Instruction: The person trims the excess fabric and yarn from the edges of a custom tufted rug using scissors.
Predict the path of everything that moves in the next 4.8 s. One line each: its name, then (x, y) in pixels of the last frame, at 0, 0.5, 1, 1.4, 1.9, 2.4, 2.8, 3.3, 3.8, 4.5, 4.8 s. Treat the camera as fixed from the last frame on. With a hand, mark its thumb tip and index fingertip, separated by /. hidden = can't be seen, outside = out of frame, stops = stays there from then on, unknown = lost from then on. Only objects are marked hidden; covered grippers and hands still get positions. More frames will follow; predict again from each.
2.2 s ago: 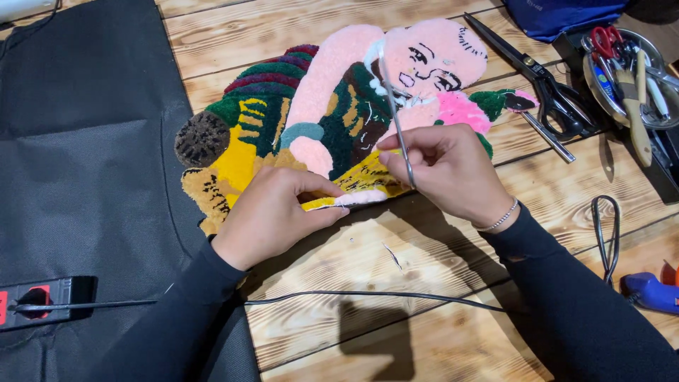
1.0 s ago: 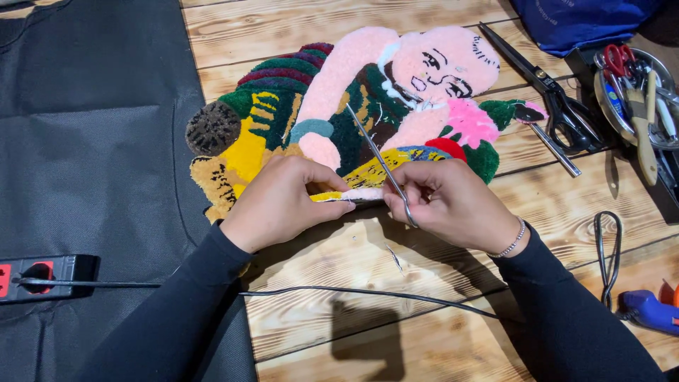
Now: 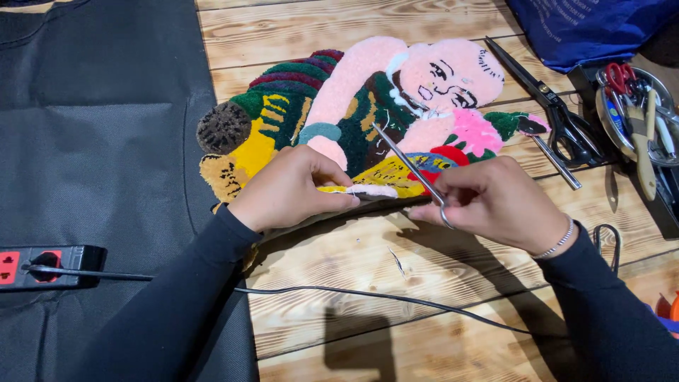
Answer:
colorful tufted rug: (361, 132) (353, 129) (353, 129) (353, 128) (353, 128) (355, 126) (345, 131) (345, 130) (349, 135) (346, 132) (344, 129)
slim silver scissors: (416, 173) (426, 206) (428, 205) (426, 205) (431, 201) (384, 160) (394, 136) (355, 174) (393, 136) (404, 180) (408, 229)
left hand: (353, 205)/(344, 190) (348, 195)/(340, 186) (349, 196)/(339, 184) (348, 195)/(339, 185) (348, 195)/(340, 184) (351, 206)/(344, 190) (350, 230)/(353, 213) (347, 238)/(341, 218) (351, 227)/(362, 198) (347, 212)/(362, 196) (346, 208)/(361, 185)
right hand: (416, 219)/(445, 205) (440, 245)/(467, 218) (442, 245)/(456, 216) (438, 244)/(461, 218) (438, 242)/(464, 217) (378, 195)/(379, 196) (384, 188)/(401, 187) (368, 211)/(372, 211) (401, 183)/(416, 171) (416, 221)/(433, 199) (407, 271)/(430, 247)

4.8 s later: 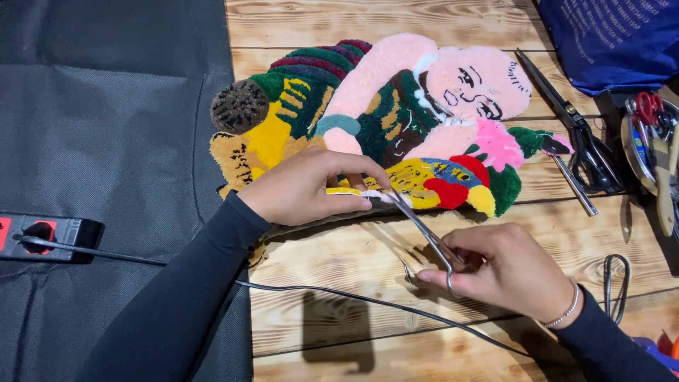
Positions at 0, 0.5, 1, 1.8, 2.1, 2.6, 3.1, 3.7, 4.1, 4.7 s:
slim silver scissors: (426, 235) (408, 246) (398, 244) (391, 230) (391, 234) (402, 229) (406, 230) (415, 230) (419, 228) (424, 225)
left hand: (369, 206)/(386, 184) (371, 206)/(381, 189) (368, 202)/(376, 188) (361, 192)/(371, 179) (361, 195)/(371, 181) (362, 195)/(372, 179) (362, 198)/(372, 184) (366, 202)/(375, 188) stops
right hand: (421, 277)/(447, 256) (409, 283)/(428, 281) (394, 277)/(415, 279) (387, 259)/(404, 265) (385, 268)/(412, 275) (401, 258)/(422, 263) (408, 260)/(429, 257) (420, 264)/(442, 252) (432, 261)/(440, 247) (437, 257)/(451, 245)

